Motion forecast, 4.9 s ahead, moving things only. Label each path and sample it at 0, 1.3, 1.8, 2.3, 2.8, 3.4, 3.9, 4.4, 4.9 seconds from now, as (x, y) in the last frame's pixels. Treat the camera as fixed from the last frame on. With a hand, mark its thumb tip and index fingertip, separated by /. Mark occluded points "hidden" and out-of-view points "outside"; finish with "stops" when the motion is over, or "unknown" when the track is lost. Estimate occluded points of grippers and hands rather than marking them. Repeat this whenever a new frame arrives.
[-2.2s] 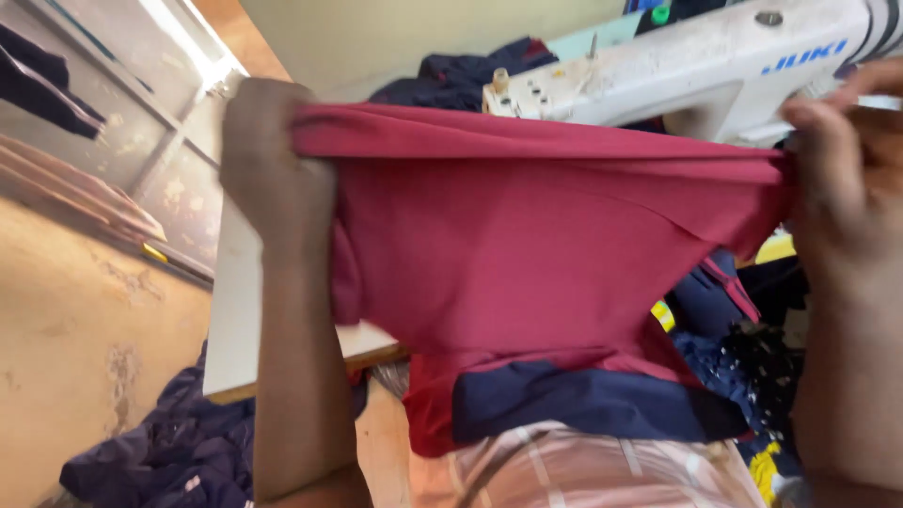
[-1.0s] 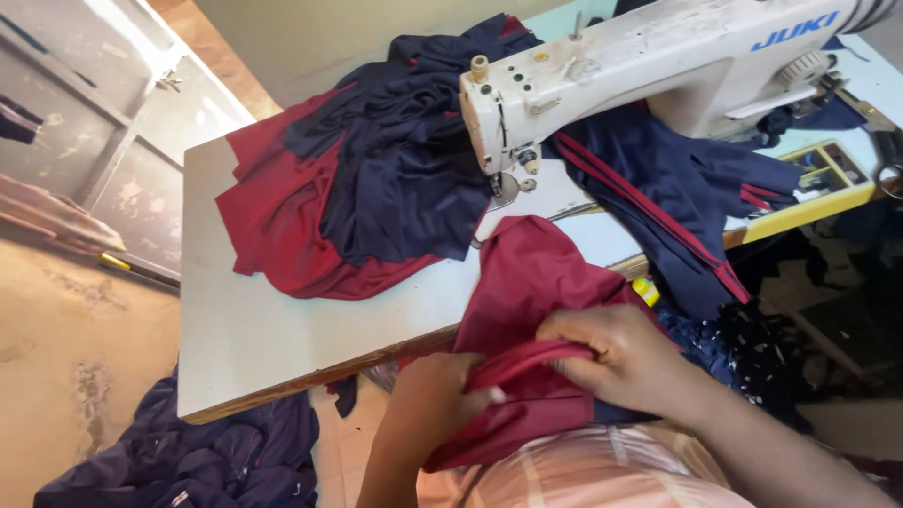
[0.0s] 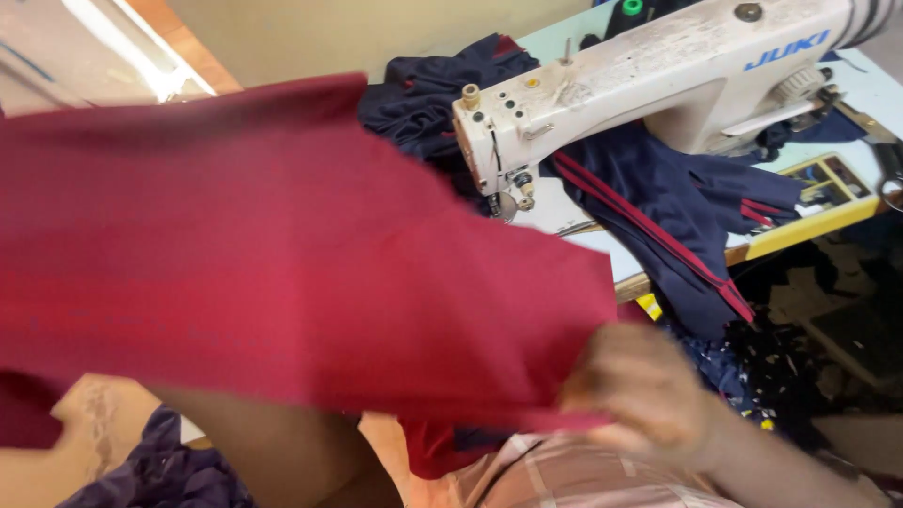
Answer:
red fabric panel: (296, 261) (376, 303) (358, 324) stops
navy sleeve with red stripes: (656, 240) (656, 240) (648, 233) (596, 284) (589, 298) (567, 342) (569, 371) (588, 384) (373, 386)
left hand: (131, 233)/(141, 203) (522, 284)/(499, 241) (663, 349)/(646, 274) (691, 344)/(676, 328) (662, 356)/(668, 314) (446, 352)/(477, 362) (541, 343)/(545, 348) (570, 380)/(544, 335) (209, 290)/(208, 302)
right hand: (578, 434)/(560, 409) (650, 336)/(638, 340) (708, 282)/(714, 270) (707, 279)/(717, 277) (656, 326)/(682, 319) (585, 392)/(581, 384) (571, 361)/(579, 351) (597, 341)/(588, 333) (553, 443)/(538, 421)

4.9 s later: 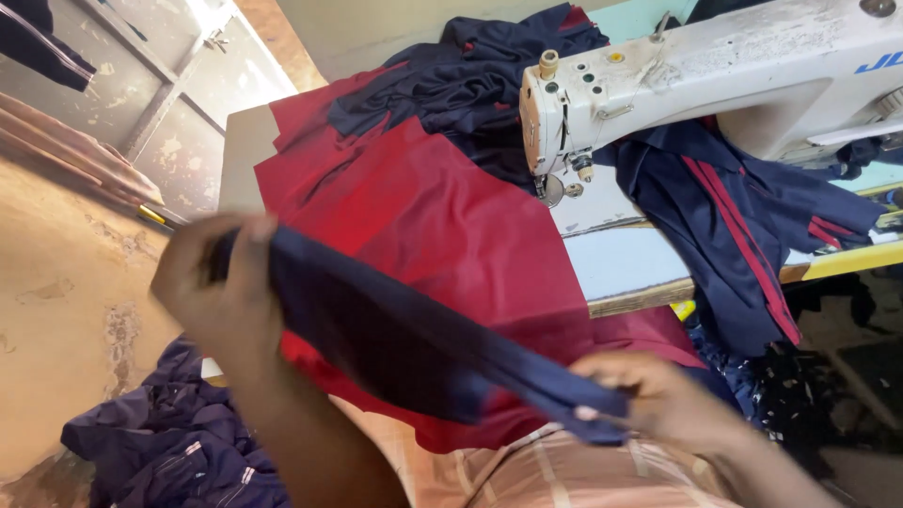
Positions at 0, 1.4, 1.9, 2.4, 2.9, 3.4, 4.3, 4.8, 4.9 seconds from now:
red fabric panel: (423, 254) (423, 254) (423, 254) (311, 269) (315, 248) (334, 213) (337, 219) (378, 215) (368, 211)
navy sleeve with red stripes: (402, 339) (475, 270) (463, 276) (442, 296) (434, 286) (444, 276) (444, 252) (469, 256) (465, 244)
left hand: (261, 216)/(258, 228) (480, 150)/(470, 161) (495, 182)/(491, 173) (538, 203)/(512, 195) (549, 239)/(533, 204) (569, 217)/(547, 181) (556, 283)/(550, 242) (556, 280)/(558, 244) (560, 284)/(560, 249)
right hand: (575, 420)/(561, 397) (602, 317)/(600, 340) (598, 350)/(621, 348) (578, 430)/(589, 439) (646, 306)/(640, 298) (788, 166)/(793, 136) (579, 316)/(563, 294) outside outside

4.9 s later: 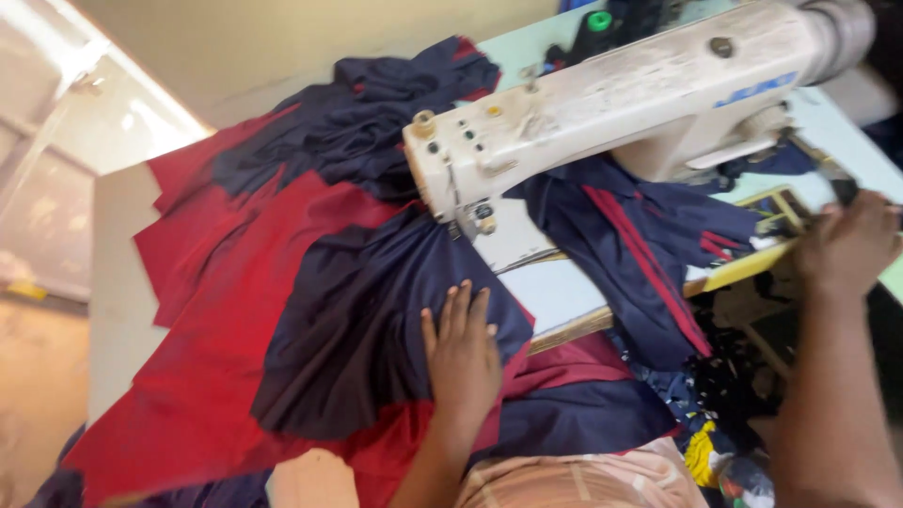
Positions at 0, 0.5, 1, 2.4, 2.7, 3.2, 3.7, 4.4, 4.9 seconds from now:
red fabric panel: (240, 317) (227, 335) (236, 335) (235, 324) (238, 321) (233, 337) stops
navy sleeve with red stripes: (374, 317) (359, 315) (336, 288) (353, 325) (356, 361) (309, 479) stops
navy sleeve with red stripes: (635, 261) (635, 261) (635, 261) (635, 261) (619, 257) (543, 477) (394, 390) (425, 397) (509, 466)
black-handled scissors: (841, 186) hidden hidden (819, 173) stops
left hand: (487, 329)/(483, 293) (499, 347)/(464, 293) (466, 268)/(437, 226) (451, 345)/(439, 307) (429, 342)/(431, 321) (539, 392)/(524, 406) (286, 360)/(266, 348) (526, 390)/(523, 379) (401, 441)/(416, 426)
right hand: (832, 207)/(853, 194) (689, 198)/(700, 166) (686, 190)/(685, 161) (559, 362)/(560, 366) (661, 312)/(671, 317) (621, 371)/(575, 388) (567, 399)/(566, 384) (580, 347)/(559, 361) (569, 443)/(525, 369)

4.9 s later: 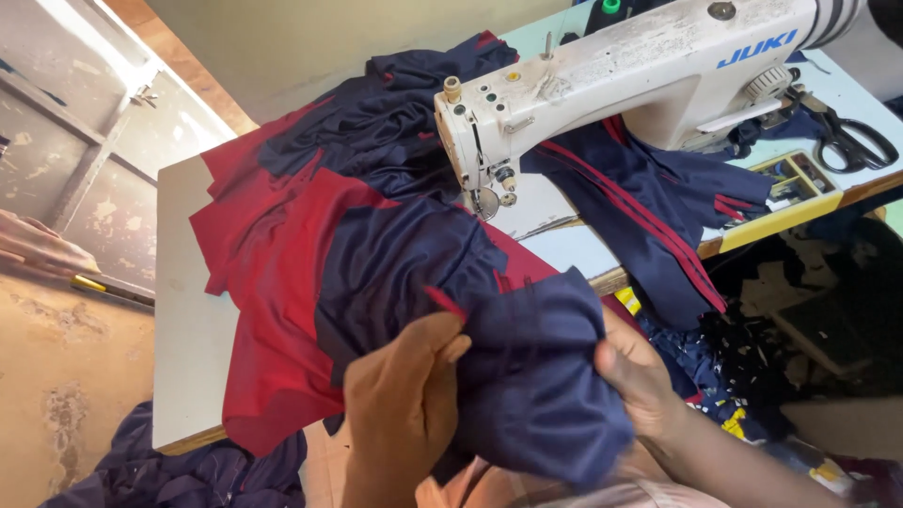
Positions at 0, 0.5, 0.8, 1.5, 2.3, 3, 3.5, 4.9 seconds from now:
navy sleeve with red stripes: (388, 268) (388, 268) (388, 268) (357, 253) (354, 282) (350, 266) stops
navy sleeve with red stripes: (536, 374) (511, 352) (513, 352) (485, 333) (497, 326) (446, 289) (448, 299) (426, 285)
left hand: (444, 337)/(455, 331) (500, 274)/(483, 264) (507, 268)/(495, 261) (497, 254)/(482, 219) (505, 255)/(499, 223) (508, 300)/(495, 275) (462, 355)/(461, 345) (391, 311)/(362, 309)
right hand: (590, 362)/(550, 312) (542, 348)/(542, 365) (544, 342)/(542, 360) (651, 187)/(655, 171) (682, 173)/(690, 149) (492, 369)/(484, 328) (551, 314)/(533, 300) (794, 155)/(810, 123)

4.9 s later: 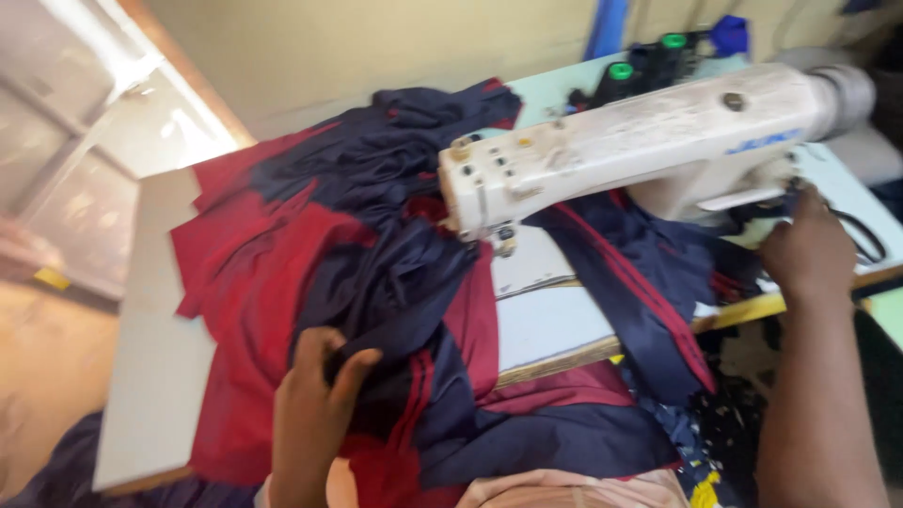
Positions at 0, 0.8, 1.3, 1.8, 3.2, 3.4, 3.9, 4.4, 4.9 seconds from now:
red fabric panel: (261, 317) (261, 317) (261, 317) (261, 317) (261, 317) (262, 332) (294, 347) (278, 348) (276, 351)
navy sleeve with red stripes: (339, 289) (339, 289) (339, 289) (339, 289) (339, 289) (339, 289) (339, 289) (339, 289) (338, 380)
navy sleeve with red stripes: (409, 325) (399, 315) (390, 319) (383, 321) (390, 353) (384, 361) (405, 325) (419, 355) (442, 360)
left hand: (370, 356)/(339, 350) (370, 362)/(361, 357) unknown
right hand: (785, 228)/(802, 199) (774, 155)/(774, 152) (775, 159)/(770, 150) (777, 204)/(800, 176) (476, 346)/(493, 319) (456, 344)/(462, 336) (526, 494)/(504, 486) (487, 457)/(488, 451) (513, 471)/(512, 488)

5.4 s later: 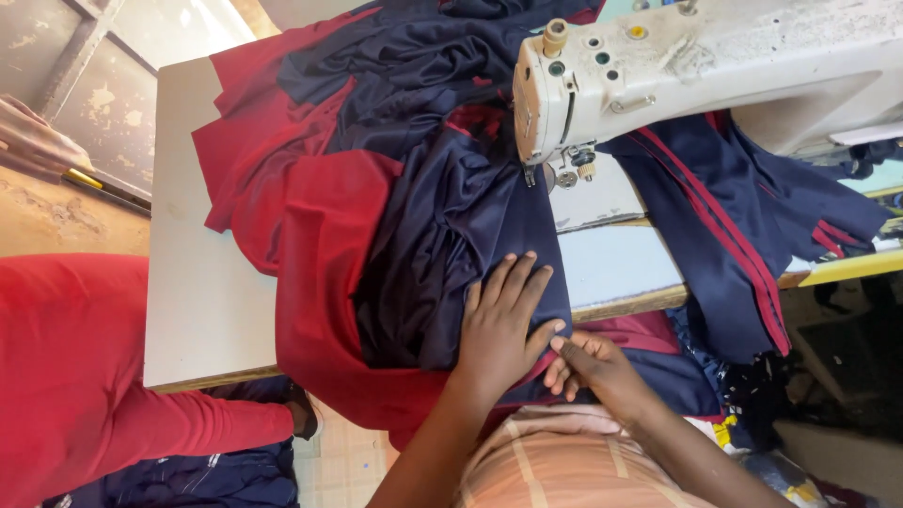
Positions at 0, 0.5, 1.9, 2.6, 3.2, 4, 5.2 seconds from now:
red fabric panel: (322, 268) (326, 248) (310, 234) (312, 167) (331, 180) stops
navy sleeve with red stripes: (392, 282) (395, 244) (391, 171) (390, 101) (435, 135) stops
navy sleeve with red stripes: (487, 247) (467, 179) (446, 151) (457, 125) (483, 153) stops
navy fabric piece: (663, 378) (663, 378) (663, 378) (663, 378) (576, 382) (730, 171) (805, 270)
red fabric panel: (635, 333) (635, 333) (635, 333) (635, 333) (635, 333) (635, 333) (587, 423)
left hand: (560, 321)/(548, 270) (549, 243)/(526, 197) (455, 260)/(395, 219) (442, 203)/(430, 161) (525, 392)/(527, 366) (517, 308)/(523, 293) (518, 421)/(533, 418)
right hand: (553, 341)/(552, 361) (651, 230)/(642, 224) (587, 227)/(580, 212) (598, 240)/(589, 236) (595, 393)/(599, 362) (849, 231)/(898, 234) (627, 406)/(612, 377)

